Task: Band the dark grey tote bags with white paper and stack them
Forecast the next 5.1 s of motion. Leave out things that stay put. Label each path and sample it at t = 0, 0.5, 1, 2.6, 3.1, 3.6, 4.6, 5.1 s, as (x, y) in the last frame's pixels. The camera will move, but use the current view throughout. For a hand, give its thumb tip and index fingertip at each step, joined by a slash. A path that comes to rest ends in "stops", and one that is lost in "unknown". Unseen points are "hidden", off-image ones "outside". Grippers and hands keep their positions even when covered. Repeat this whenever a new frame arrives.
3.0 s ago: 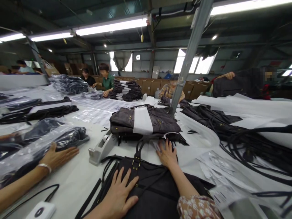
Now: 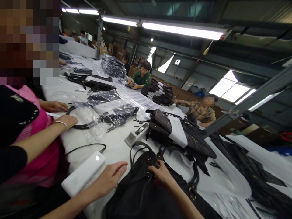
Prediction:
dark grey tote bag: (153, 198) (152, 205) (149, 198) (152, 193) outside outside outside (174, 217)
left hand: (127, 169)/(130, 161) outside/(133, 209) outside/(126, 187) unknown

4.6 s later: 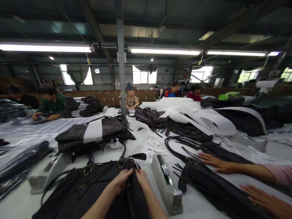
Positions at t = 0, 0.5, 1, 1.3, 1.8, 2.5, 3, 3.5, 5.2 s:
dark grey tote bag: (98, 195) (100, 192) (98, 197) (98, 200) (91, 215) outside (91, 218) (95, 213) hidden
left hand: (134, 166)/(134, 173) (124, 167)/(123, 169) unknown
right hand: (133, 166)/(130, 173) (138, 164)/(139, 171) (143, 167)/(145, 169) (140, 182)/(143, 190) (138, 192)/(134, 178) outside outside outside unknown

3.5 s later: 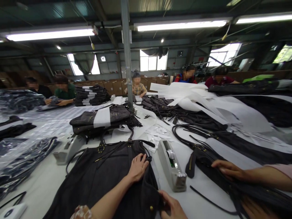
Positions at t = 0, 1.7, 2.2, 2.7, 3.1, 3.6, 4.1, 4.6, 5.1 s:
dark grey tote bag: (107, 182) hidden (129, 162) (117, 180) (102, 201) (99, 202) (101, 191) (104, 183) (100, 185)

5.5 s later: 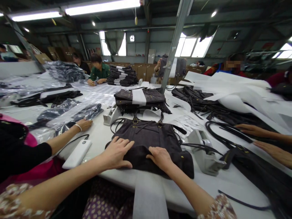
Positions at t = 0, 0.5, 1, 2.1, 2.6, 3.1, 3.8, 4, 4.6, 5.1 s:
left hand: (129, 163)/(133, 144) (121, 155)/(121, 153) (107, 155)/(117, 152) (109, 154)/(121, 152) (104, 155)/(117, 149) (120, 163)/(128, 147) (115, 154)/(121, 154) (115, 155)/(121, 156) (109, 157)/(119, 151) (157, 178)/(168, 158)
right hand: (147, 157)/(151, 155) (167, 165)/(172, 161) (172, 167)/(171, 162) (182, 170)/(177, 166) (188, 173)/(176, 164) (167, 170)/(162, 159) (170, 161)/(166, 161) (171, 163)/(164, 162) (169, 168)/(155, 160) (164, 170)/(157, 161)

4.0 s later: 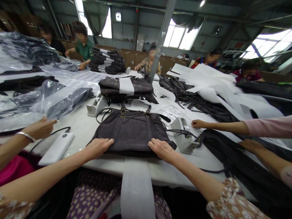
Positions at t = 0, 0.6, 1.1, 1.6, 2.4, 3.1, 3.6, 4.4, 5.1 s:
dark grey tote bag: (131, 133) (131, 135) (127, 136) (120, 137) (122, 136) (122, 132) (128, 137) (136, 136) (131, 137)
left hand: (104, 144)/(110, 144) (97, 147)/(108, 140) (145, 161)/(155, 142) (147, 164)/(156, 150) (147, 160)/(157, 152) (146, 158)/(157, 154) (146, 161)/(159, 153) (109, 150)/(123, 141) (105, 150)/(112, 136)
right hand: (157, 147)/(151, 147) (156, 151)/(143, 145) (151, 153)/(145, 146) (168, 148)/(167, 147) (172, 154)/(170, 154) (173, 151)/(169, 142) (160, 145)/(161, 145) (151, 144)/(147, 136) (152, 144)/(148, 137)

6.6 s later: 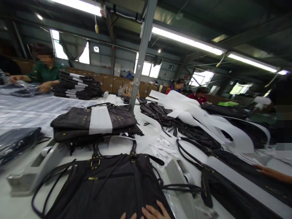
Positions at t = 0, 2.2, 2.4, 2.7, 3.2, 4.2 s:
white paper strip: hidden hidden hidden hidden (120, 203) (115, 213)

